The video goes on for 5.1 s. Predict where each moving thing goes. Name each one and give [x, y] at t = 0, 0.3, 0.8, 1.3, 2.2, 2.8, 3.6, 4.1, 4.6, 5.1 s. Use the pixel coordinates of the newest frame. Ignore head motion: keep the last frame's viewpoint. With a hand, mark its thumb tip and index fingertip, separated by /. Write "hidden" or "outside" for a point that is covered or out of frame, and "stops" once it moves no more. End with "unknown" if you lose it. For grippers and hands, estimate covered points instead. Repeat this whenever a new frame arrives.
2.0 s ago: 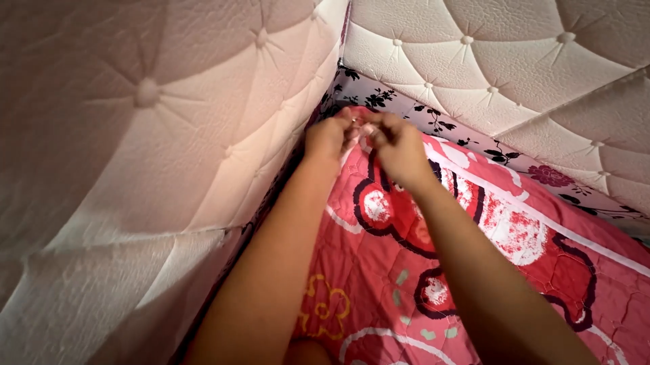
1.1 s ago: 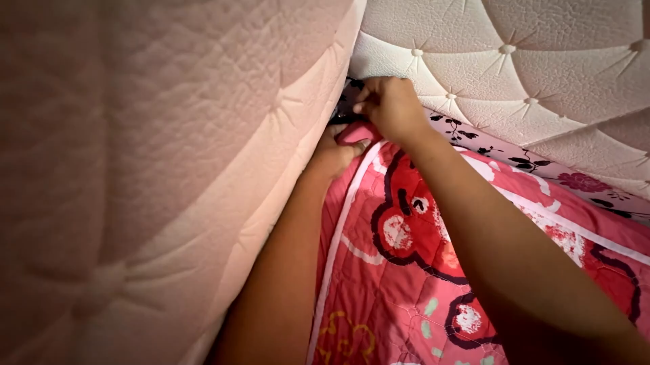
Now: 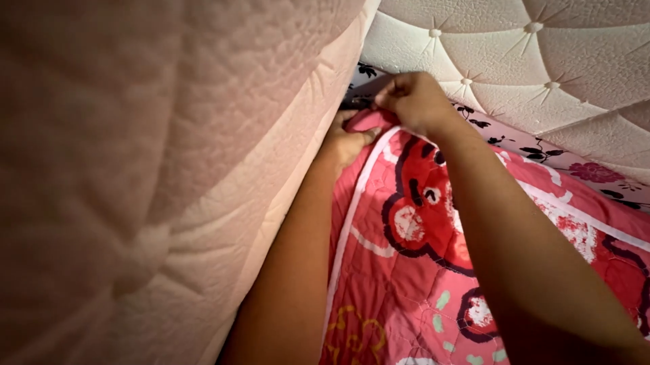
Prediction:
left hand: [378, 131]/[362, 115] [379, 131]/[368, 123] [380, 132]/[367, 121] [374, 135]/[372, 124] [382, 129]/[360, 127] [382, 129]/[356, 121] [378, 132]/[381, 126] [378, 131]/[376, 127] [377, 129]/[378, 119] [377, 131]/[375, 117]
right hand: [378, 99]/[382, 102] [380, 86]/[374, 77] [365, 92]/[358, 82] [357, 89]/[362, 85] [373, 96]/[371, 99] [371, 109]/[368, 100] [365, 94]/[376, 96] [364, 92]/[372, 93] [356, 102]/[358, 94] [349, 93]/[355, 85]

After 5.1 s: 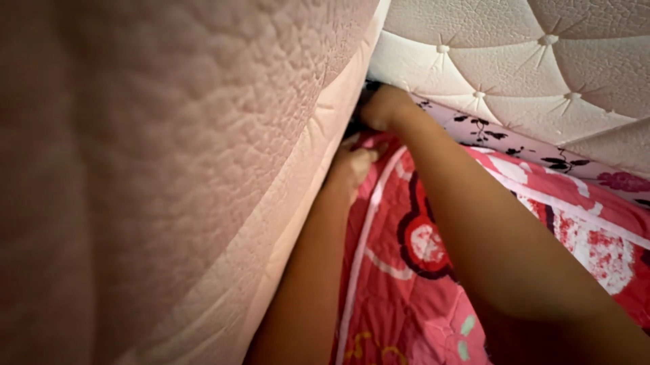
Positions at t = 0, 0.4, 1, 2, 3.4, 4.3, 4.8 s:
pink strawberry bear quilted bed cover: [452, 274] [453, 276] [452, 277] [453, 279] outside stops
left hand: [384, 146]/[382, 131] [383, 147]/[379, 130] [384, 148]/[381, 130] [385, 150]/[372, 131] [450, 231]/[456, 194] outside outside
right hand: [355, 109]/[361, 100] [366, 120]/[364, 107] [360, 126]/[367, 113] [364, 122]/[367, 112] [482, 249]/[489, 213] outside outside

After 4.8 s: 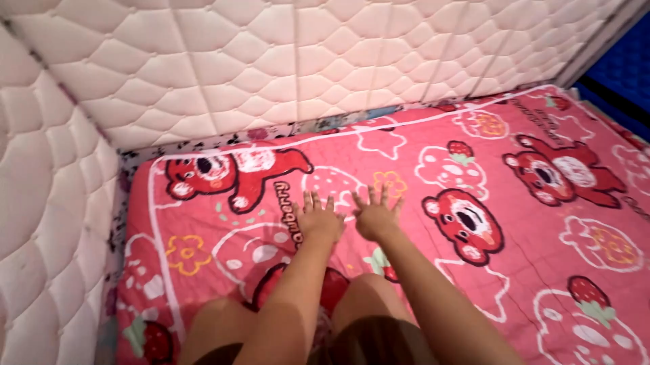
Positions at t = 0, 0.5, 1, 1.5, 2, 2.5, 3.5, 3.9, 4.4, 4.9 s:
left hand: [343, 209]/[330, 190] [343, 146]/[336, 121] outside outside unknown
right hand: [357, 205]/[355, 184] [341, 148]/[336, 121] outside outside unknown

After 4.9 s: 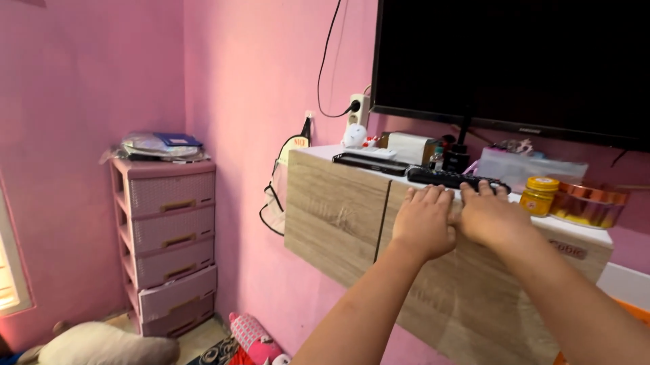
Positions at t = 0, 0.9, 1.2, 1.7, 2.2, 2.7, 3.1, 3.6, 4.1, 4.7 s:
silver safety pin: hidden hidden [455, 180] [140, 273] hidden hidden hidden hidden hidden hidden
left hand: [448, 226]/[448, 190] [452, 221]/[449, 189] [452, 213]/[452, 179] [136, 267]/[162, 261] unknown
right hand: [451, 215]/[465, 183] [464, 209]/[466, 201] [468, 193]/[460, 185] [149, 274]/[151, 268] unknown

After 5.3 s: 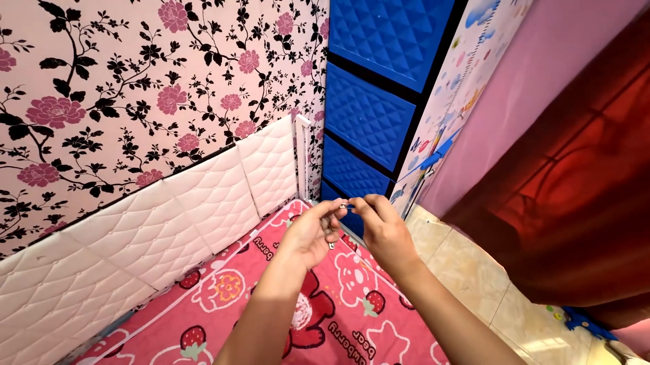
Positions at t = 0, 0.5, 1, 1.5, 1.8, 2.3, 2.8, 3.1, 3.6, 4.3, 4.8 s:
silver safety pin: [346, 206] [346, 209] [349, 187] [350, 201] [344, 213] [322, 223] [444, 332] outside outside outside outside
left hand: [337, 202]/[339, 205] [336, 207]/[341, 207] [331, 196]/[332, 189] [342, 206]/[350, 205] [341, 209]/[343, 206] [306, 226]/[321, 218] [419, 300]/[434, 289] outside outside outside outside
right hand: [367, 215]/[353, 199] [365, 223]/[352, 209] [374, 203]/[359, 195] [359, 202]/[348, 206] [351, 211]/[344, 212] [333, 226]/[329, 227] [426, 319]/[423, 314] outside outside outside outside

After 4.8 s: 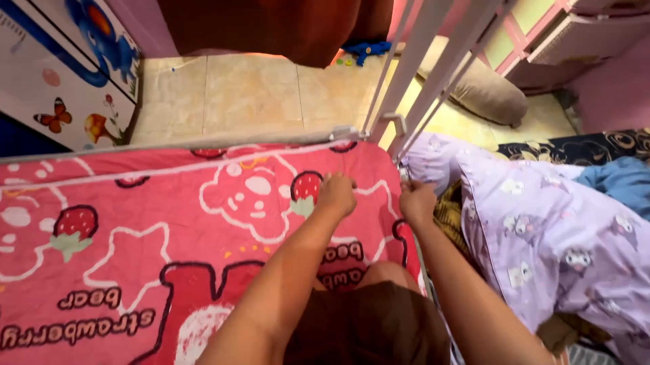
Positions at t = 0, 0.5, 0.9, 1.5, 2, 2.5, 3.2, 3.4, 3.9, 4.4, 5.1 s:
pink strawberry bear quilted bed cover: [188, 269] [188, 269] [234, 235] [231, 241] [236, 243] [240, 255] stops
silver safety pin: [405, 181] [396, 168] hidden hidden hidden hidden [385, 156] [386, 154] [386, 155] [389, 153] [385, 157]
left hand: [349, 195]/[356, 188] [372, 170]/[372, 166] [359, 188]/[360, 188] [363, 192]/[357, 190] [377, 159]/[373, 161] [378, 152]/[372, 157] [375, 160]/[374, 164] [379, 159]/[383, 166] [375, 165]/[376, 167] [375, 158]/[373, 160] [375, 159]/[375, 162]
right hand: [404, 182]/[406, 182] [395, 170]/[394, 168] [391, 164]/[391, 164] [386, 164]/[385, 164] [385, 163]/[384, 159] [386, 165]/[384, 165] [386, 160]/[387, 163] [388, 161]/[388, 158] [388, 157]/[388, 165] [390, 157]/[389, 156] [385, 159]/[386, 165]

